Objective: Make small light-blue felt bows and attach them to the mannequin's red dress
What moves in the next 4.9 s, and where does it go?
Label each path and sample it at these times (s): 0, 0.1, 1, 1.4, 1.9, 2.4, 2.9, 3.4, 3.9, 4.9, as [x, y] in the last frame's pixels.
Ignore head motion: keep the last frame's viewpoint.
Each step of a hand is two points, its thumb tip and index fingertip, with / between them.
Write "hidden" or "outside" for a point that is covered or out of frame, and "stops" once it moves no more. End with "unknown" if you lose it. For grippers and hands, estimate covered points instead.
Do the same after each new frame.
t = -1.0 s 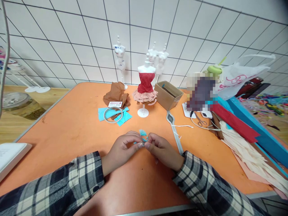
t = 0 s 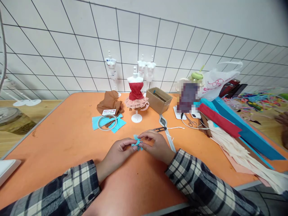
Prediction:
small light-blue felt bow: [137, 143] [137, 143] [135, 142] [138, 143] [137, 142] [136, 143] [138, 141] [137, 141] [138, 140] [148, 129]
left hand: [139, 147]/[141, 145] [139, 147]/[141, 146] [138, 146]/[137, 145] [139, 146]/[139, 148] [139, 146]/[139, 143] [139, 148]/[138, 149] [139, 146]/[137, 144] [138, 145]/[136, 147] [136, 144]/[136, 144] [113, 128]/[114, 126]
right hand: [140, 144]/[139, 142] [139, 143]/[140, 143] [138, 145]/[139, 147] [143, 141]/[142, 143] [140, 144]/[141, 145] [142, 141]/[142, 143] [140, 143]/[142, 142] [139, 144]/[138, 139] [139, 147]/[139, 138] [149, 129]/[148, 125]

